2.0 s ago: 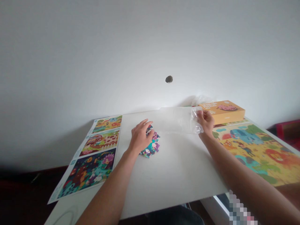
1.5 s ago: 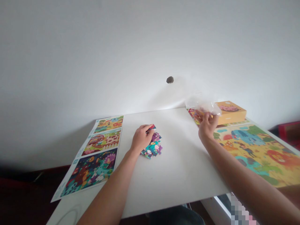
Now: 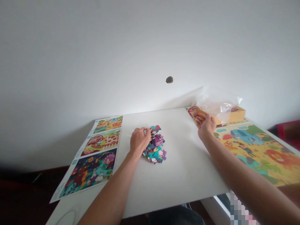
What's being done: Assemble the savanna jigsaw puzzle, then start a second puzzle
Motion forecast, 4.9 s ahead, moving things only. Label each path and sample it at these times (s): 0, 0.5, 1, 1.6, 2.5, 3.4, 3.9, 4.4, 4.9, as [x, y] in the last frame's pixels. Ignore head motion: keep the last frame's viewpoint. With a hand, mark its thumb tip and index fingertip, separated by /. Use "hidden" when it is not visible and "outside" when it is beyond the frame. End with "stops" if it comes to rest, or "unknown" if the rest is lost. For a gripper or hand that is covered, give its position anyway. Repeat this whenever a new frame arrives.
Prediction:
pile of colourful jigsaw pieces: [155, 145] [155, 145] [156, 145] [161, 146] [164, 142] [162, 134] [164, 137] [163, 136] [161, 133]
left hand: [148, 129]/[148, 131] [148, 129]/[148, 132] [151, 129]/[152, 130] [158, 137]/[162, 130] [170, 154]/[166, 128] [162, 140]/[154, 130] [158, 141]/[161, 128] [158, 134]/[152, 126] [154, 137]/[154, 127]
right hand: [210, 112]/[207, 115] [209, 111]/[208, 110] [195, 116]/[196, 114] [173, 136]/[170, 123] [171, 139]/[167, 125] [173, 138]/[169, 126] [172, 139]/[168, 125] [171, 137]/[169, 126] [171, 140]/[167, 129]

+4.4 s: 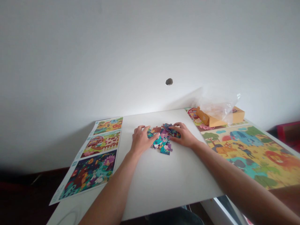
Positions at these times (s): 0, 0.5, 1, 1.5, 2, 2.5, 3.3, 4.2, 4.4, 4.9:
pile of colourful jigsaw pieces: [163, 137] [161, 134] [162, 135] [162, 134] [160, 133] [162, 135] [160, 130] [162, 132] [163, 133] [164, 132]
left hand: [158, 135]/[152, 127] [154, 138]/[154, 128] [161, 143]/[159, 130] [159, 142]/[158, 129] [151, 132]/[148, 126] [158, 148]/[161, 128] [156, 136]/[155, 127] [155, 135]/[155, 128] [164, 148]/[161, 129] [167, 152]/[171, 139]
right hand: [170, 138]/[169, 128] [170, 142]/[167, 130] [173, 144]/[165, 128] [170, 144]/[167, 128] [173, 134]/[169, 126] [178, 148]/[164, 130] [173, 132]/[171, 124] [171, 138]/[167, 130] [175, 138]/[166, 133] [173, 134]/[168, 125]

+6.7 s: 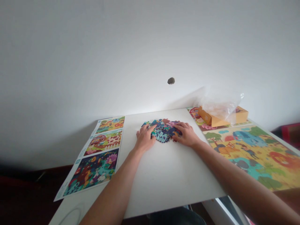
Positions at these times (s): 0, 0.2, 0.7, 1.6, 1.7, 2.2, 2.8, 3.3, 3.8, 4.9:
left hand: [154, 136]/[156, 126] [162, 138]/[160, 126] [153, 134]/[154, 124] [149, 133]/[150, 123] [149, 132]/[148, 123] [156, 136]/[155, 126] [153, 133]/[153, 124] [153, 132]/[149, 122] [160, 139]/[162, 133] [157, 137]/[157, 137]
right hand: [173, 137]/[172, 126] [172, 138]/[170, 125] [177, 132]/[172, 126] [179, 132]/[175, 124] [180, 131]/[175, 124] [177, 134]/[173, 128] [173, 140]/[169, 135] [175, 139]/[170, 133] [176, 139]/[169, 131] [175, 136]/[171, 130]

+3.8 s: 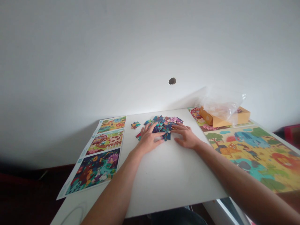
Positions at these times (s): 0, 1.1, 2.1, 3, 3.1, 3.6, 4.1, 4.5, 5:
left hand: [161, 139]/[163, 133] [159, 137]/[158, 137] [163, 140]/[161, 135] [154, 135]/[158, 132] [151, 135]/[157, 132] [161, 142]/[165, 131] [155, 135]/[159, 134] [155, 135]/[160, 132] [166, 144]/[168, 138]
right hand: [177, 139]/[170, 132] [176, 136]/[173, 131] [176, 134]/[174, 128] [175, 136]/[171, 134] [176, 135]/[172, 133] [175, 139]/[170, 131] [183, 131]/[176, 128] [178, 133]/[174, 131] [173, 142]/[169, 137]

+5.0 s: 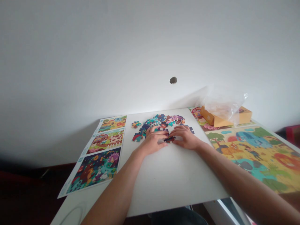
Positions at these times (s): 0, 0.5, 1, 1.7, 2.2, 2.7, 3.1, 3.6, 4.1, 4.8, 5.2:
dark multicoloured jigsaw piece: [169, 139] [170, 139] [170, 139] [169, 142] [167, 142] [165, 143] [163, 143] [164, 144] [163, 143] [163, 147] [156, 153]
blue and orange jigsaw piece: hidden hidden hidden [173, 134] [180, 129] [174, 138] [174, 139] [176, 134] [172, 143] [173, 139] [168, 147]
left hand: [166, 144]/[169, 137] [165, 141]/[164, 133] [163, 139]/[166, 133] [168, 147]/[171, 140] [167, 146]/[170, 140] [168, 147]/[170, 142] [164, 146]/[170, 138] [162, 144]/[169, 139] [163, 144]/[167, 140] [162, 146]/[170, 142] [162, 139]/[166, 137]
right hand: [174, 141]/[170, 137] [180, 131]/[177, 125] [180, 131]/[176, 127] [174, 136]/[174, 129] [179, 131]/[180, 126] [174, 142]/[172, 135] [174, 143]/[174, 135] [174, 139]/[177, 132] [174, 149]/[174, 139] [176, 136]/[175, 131] [175, 142]/[172, 137]

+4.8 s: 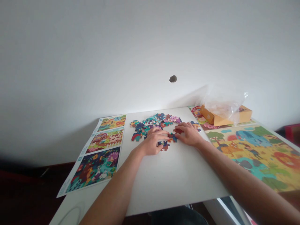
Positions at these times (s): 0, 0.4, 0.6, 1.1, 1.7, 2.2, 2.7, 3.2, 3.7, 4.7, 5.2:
dark multicoloured jigsaw piece: [163, 146] [156, 152] [151, 155] stops
blue and orange jigsaw piece: [172, 138] [167, 146] [163, 152] stops
red-brown jigsaw piece: hidden hidden hidden hidden [167, 118] [170, 121] [168, 124] [162, 137] [162, 142] stops
left hand: [161, 146]/[170, 141] [161, 138]/[165, 137] [159, 135]/[162, 134] [158, 133]/[161, 131] [162, 133]/[165, 128] [161, 133]/[164, 129] [157, 130]/[162, 128] [155, 129]/[160, 129] [149, 130]/[156, 127] [149, 129]/[149, 124] [148, 129]/[146, 124]
right hand: [176, 135]/[175, 130] [175, 141]/[172, 136] [175, 140]/[171, 137] [167, 128]/[169, 127] [174, 124]/[172, 123] [169, 126]/[170, 123] [167, 128]/[168, 120] [167, 136]/[162, 128] [168, 138]/[163, 138] [164, 132]/[162, 127] [165, 133]/[163, 130]

